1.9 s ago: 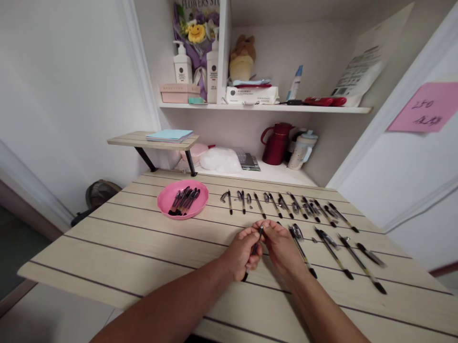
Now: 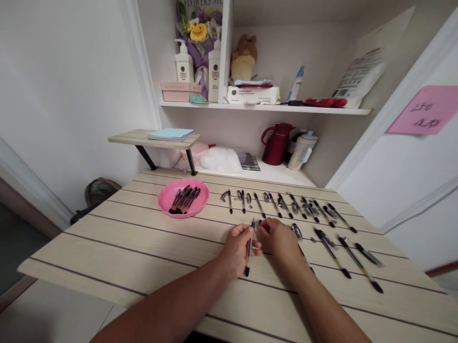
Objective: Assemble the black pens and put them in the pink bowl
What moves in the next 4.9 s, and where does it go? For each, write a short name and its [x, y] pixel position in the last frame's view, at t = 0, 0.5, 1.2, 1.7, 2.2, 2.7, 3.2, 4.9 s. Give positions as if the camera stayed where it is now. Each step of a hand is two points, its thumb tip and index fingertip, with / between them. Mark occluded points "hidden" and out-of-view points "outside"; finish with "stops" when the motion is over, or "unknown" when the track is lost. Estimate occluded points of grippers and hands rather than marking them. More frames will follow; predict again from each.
black pen: [250, 250] [250, 249] [252, 241] [260, 237] [265, 238] [265, 238] [261, 238] [261, 238]
right hand: [263, 227]/[263, 232] [269, 228]/[270, 234] [257, 254]/[256, 246] [266, 247]/[264, 249] [269, 250]/[267, 249] [267, 248]/[268, 246] [256, 256]/[252, 255] [258, 210]/[254, 213]

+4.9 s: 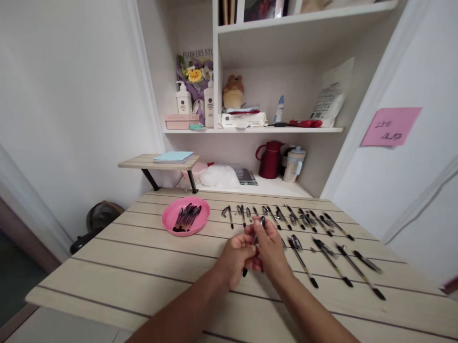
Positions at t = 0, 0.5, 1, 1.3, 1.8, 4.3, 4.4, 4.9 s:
black pen: [253, 248] [251, 261] [259, 260] [248, 260] [236, 251] [243, 266] stops
clear and black pen cap: [262, 223] [260, 231] [273, 228] [275, 229] [252, 236] hidden hidden hidden
left hand: [259, 245]/[256, 242] [260, 246]/[258, 256] [264, 257]/[264, 264] [253, 247]/[256, 250] [239, 237]/[240, 239] [248, 240]/[252, 249] stops
right hand: [256, 223]/[254, 226] [254, 228]/[243, 241] [278, 220]/[268, 229] [277, 217]/[270, 222] [255, 240]/[253, 239] [247, 232]/[247, 241] stops

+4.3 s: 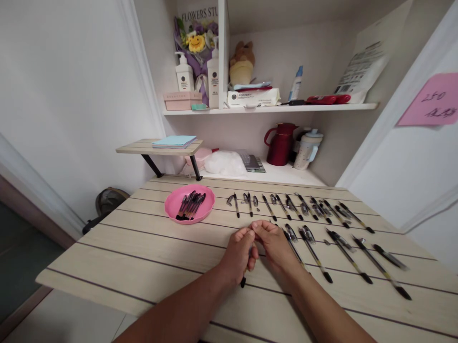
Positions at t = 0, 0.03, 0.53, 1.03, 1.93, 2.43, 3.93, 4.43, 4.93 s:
black pen: [248, 257] [249, 257] [247, 259] [241, 257] [246, 257] [244, 258] [239, 255] [246, 257] [256, 257]
left hand: [255, 230]/[259, 239] [255, 231]/[259, 240] [258, 233]/[260, 241] [254, 232]/[256, 240] [256, 231]/[259, 240] [256, 231]/[259, 240] [248, 229]/[249, 229] [249, 231]/[250, 228] [253, 230]/[255, 231]

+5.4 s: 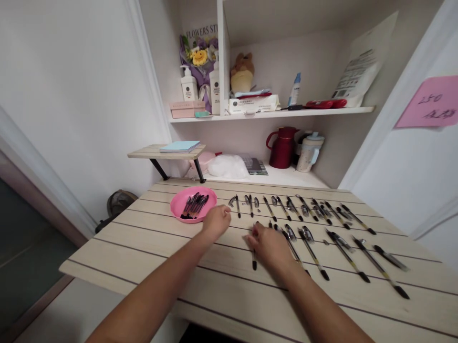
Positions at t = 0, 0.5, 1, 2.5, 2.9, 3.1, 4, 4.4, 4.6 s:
black pen: hidden hidden [226, 197] [255, 249] [252, 250] [243, 245] [238, 240] [239, 243] [239, 244]
clear and black pen cap: hidden hidden [231, 182] [264, 227] [270, 221] [266, 213] hidden hidden hidden
left hand: [226, 215]/[229, 212] [202, 209]/[200, 211] [225, 200]/[223, 199] [262, 238]/[263, 245] [260, 238]/[264, 245] [246, 227]/[252, 231] [242, 224]/[247, 229] [248, 227]/[249, 233] [248, 226]/[249, 233]
right hand: [250, 235]/[255, 237] [256, 245]/[254, 241] [251, 224]/[252, 228] [266, 214]/[263, 220] [277, 209]/[271, 213] [262, 212]/[264, 212] [254, 210]/[251, 217] [246, 216]/[250, 225] [246, 217]/[248, 223]

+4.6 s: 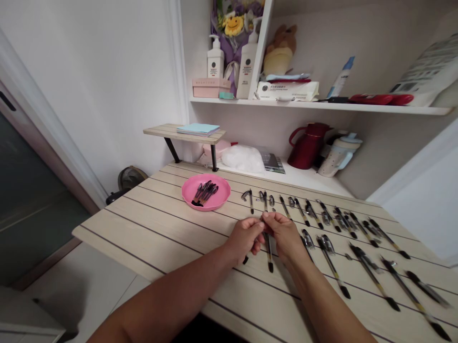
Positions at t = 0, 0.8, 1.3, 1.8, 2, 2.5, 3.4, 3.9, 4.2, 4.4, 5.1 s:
black pen: [253, 241] [255, 242] [254, 242] [247, 246] [246, 244] [248, 244] [253, 244] [261, 233] stops
left hand: [265, 224]/[265, 231] [264, 224]/[267, 233] [264, 222]/[266, 233] [258, 226]/[259, 231] [253, 226]/[253, 225] [254, 227]/[253, 225] [253, 226]/[253, 229] [218, 195]/[218, 194] [207, 198]/[202, 194] [216, 188]/[212, 185] [295, 243]/[288, 241]
right hand: [264, 214]/[264, 221] [265, 214]/[262, 220] [265, 214]/[263, 222] [267, 214]/[266, 213] [258, 222]/[260, 225] [271, 218]/[268, 222] [275, 215]/[273, 221] [287, 233]/[284, 237] [285, 235]/[279, 236] [289, 234]/[283, 236] [301, 223]/[294, 230]

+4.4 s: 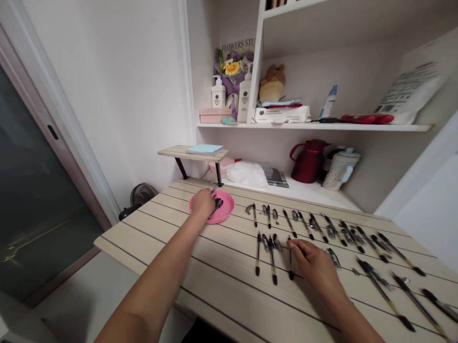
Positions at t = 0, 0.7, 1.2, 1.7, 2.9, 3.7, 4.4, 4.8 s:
black pen: hidden [285, 259] [291, 266] [296, 271] [297, 274] [334, 301] [343, 319] [346, 324]
clear and black pen cap: hidden [297, 239] [309, 236] [331, 236] outside stops
left hand: [222, 202]/[218, 199] [297, 254]/[291, 253] [301, 257]/[293, 264] [304, 262]/[310, 266] [307, 267]/[312, 274] [347, 289]/[348, 300] [356, 293]/[358, 313] [357, 299]/[360, 318]
right hand: [292, 246]/[287, 249] [300, 234]/[296, 242] [298, 235]/[299, 250] [332, 233]/[322, 230] outside [353, 275]/[335, 280] [377, 290]/[359, 290] [379, 290]/[359, 290]

